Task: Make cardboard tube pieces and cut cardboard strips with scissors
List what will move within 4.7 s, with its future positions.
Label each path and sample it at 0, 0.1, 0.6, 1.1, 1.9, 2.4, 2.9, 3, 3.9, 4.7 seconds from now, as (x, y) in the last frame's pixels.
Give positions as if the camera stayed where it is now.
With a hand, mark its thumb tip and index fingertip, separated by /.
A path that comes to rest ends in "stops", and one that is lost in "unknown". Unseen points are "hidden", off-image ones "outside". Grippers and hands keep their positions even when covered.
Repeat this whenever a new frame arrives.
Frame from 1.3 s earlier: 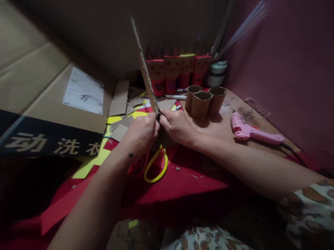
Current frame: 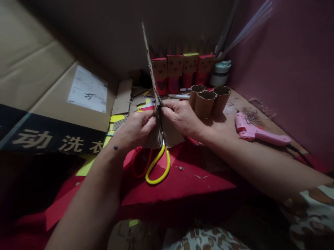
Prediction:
brown corrugated cardboard strip: (158, 101) (158, 101) (154, 92) (156, 90) (157, 88) (159, 92) (157, 94) (157, 93) (161, 86) (158, 88)
left hand: (157, 119)/(159, 125) (157, 119)/(160, 125) (158, 118)/(159, 111) (158, 120)/(159, 115) (159, 123)/(158, 115) (158, 121)/(159, 115) (155, 119)/(159, 123) (155, 119)/(159, 120) (160, 121)/(161, 114) (159, 122)/(160, 118)
right hand: (163, 108)/(160, 117) (163, 108)/(161, 117) (162, 112)/(157, 115) (161, 109)/(159, 105) (163, 103)/(161, 109) (162, 106)/(157, 110) (162, 109)/(158, 114) (161, 109)/(158, 113) (166, 104)/(162, 107) (162, 100)/(164, 111)

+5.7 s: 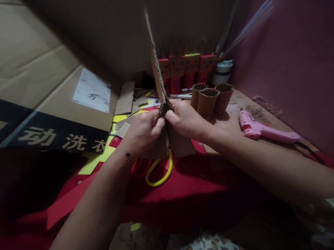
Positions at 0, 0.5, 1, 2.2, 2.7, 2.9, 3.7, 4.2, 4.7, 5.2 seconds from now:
brown corrugated cardboard strip: (162, 97) (163, 108) (164, 116) (164, 112) (164, 114) (165, 111) (170, 106) (164, 111) stops
left hand: (164, 120)/(163, 129) (165, 122)/(163, 131) (164, 132)/(163, 134) (165, 131)/(162, 134) (164, 132)/(160, 138) (167, 125)/(168, 128) (170, 135)/(178, 113) (158, 122)/(159, 130) (151, 111)/(155, 114) (161, 120)/(165, 117)
right hand: (168, 113)/(163, 116) (168, 122)/(160, 120) (167, 131)/(162, 129) (167, 131)/(160, 123) (168, 132)/(162, 126) (169, 129)/(162, 120) (169, 123)/(158, 111) (172, 131)/(161, 119) (168, 134)/(161, 126) (165, 133)/(158, 123)

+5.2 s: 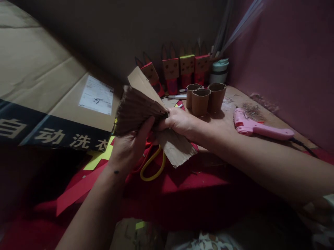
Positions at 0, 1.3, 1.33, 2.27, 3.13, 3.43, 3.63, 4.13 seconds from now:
left hand: (151, 119)/(157, 117) (154, 131)/(150, 128) (154, 131)/(150, 130) (151, 140)/(153, 132) (149, 133)/(150, 133) (147, 133)/(148, 131) (147, 132)/(148, 135) (151, 131)/(152, 129)
right hand: (157, 132)/(149, 123) (158, 120)/(157, 119) (159, 121)/(157, 119) (159, 123)/(157, 120) (157, 129)/(157, 126) stops

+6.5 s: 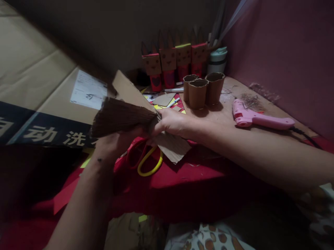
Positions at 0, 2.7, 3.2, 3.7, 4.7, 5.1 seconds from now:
brown corrugated cardboard strip: (142, 116) (147, 122) (145, 122) (146, 122) (143, 112) (142, 112)
left hand: (144, 124)/(142, 125) (142, 127)/(144, 118) (141, 124)/(143, 116) (123, 115)/(135, 119) (143, 118)/(142, 127) (144, 118)/(140, 127)
right hand: (152, 137)/(149, 129) (152, 130)/(151, 121) (149, 127)/(151, 122) (148, 120)/(148, 125) (153, 121)/(152, 127) (149, 117)/(151, 126)

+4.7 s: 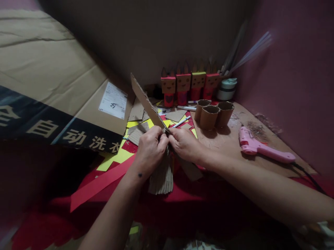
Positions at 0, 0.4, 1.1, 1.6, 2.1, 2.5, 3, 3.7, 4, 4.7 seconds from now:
brown corrugated cardboard strip: (164, 130) (163, 129) (161, 129) (166, 130) (168, 132) (170, 133) (169, 131) (168, 133) stops
left hand: (164, 135)/(162, 143) (163, 135)/(160, 143) (160, 130)/(157, 138) (164, 129)/(160, 134) (166, 131)/(162, 137) (171, 134)/(170, 137) (171, 130)/(168, 138) (167, 131)/(164, 138) (165, 131)/(159, 140) (163, 130)/(157, 139)
right hand: (170, 138)/(169, 143) (168, 134)/(168, 143) (167, 128)/(160, 132) (171, 128)/(171, 132) (171, 130)/(173, 132) (174, 132)/(173, 132) (173, 131)/(173, 131) (171, 134)/(171, 130) (172, 134)/(171, 133) (169, 131)/(171, 129)

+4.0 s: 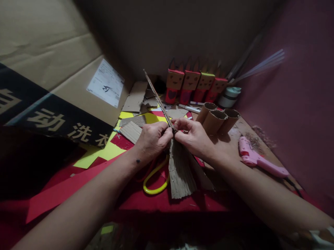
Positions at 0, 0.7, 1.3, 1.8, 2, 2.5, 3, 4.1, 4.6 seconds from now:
brown corrugated cardboard strip: (173, 134) (172, 132) (172, 133) (172, 134) (172, 135) (172, 136) (171, 136) (170, 142) (186, 136)
left hand: (170, 130)/(163, 140) (169, 128)/(161, 138) (169, 132)/(164, 139) (169, 133)/(166, 140) (169, 132)/(163, 139) (167, 133)/(165, 139) (167, 136)/(167, 141) (170, 141)/(168, 142) (147, 104)/(149, 106)
right hand: (178, 135)/(177, 133) (175, 130)/(177, 129) (175, 132)/(174, 134) (174, 132)/(176, 133) (175, 135)/(175, 137) (177, 140)/(181, 143) (177, 137)/(178, 141) (174, 139)/(175, 138) unknown

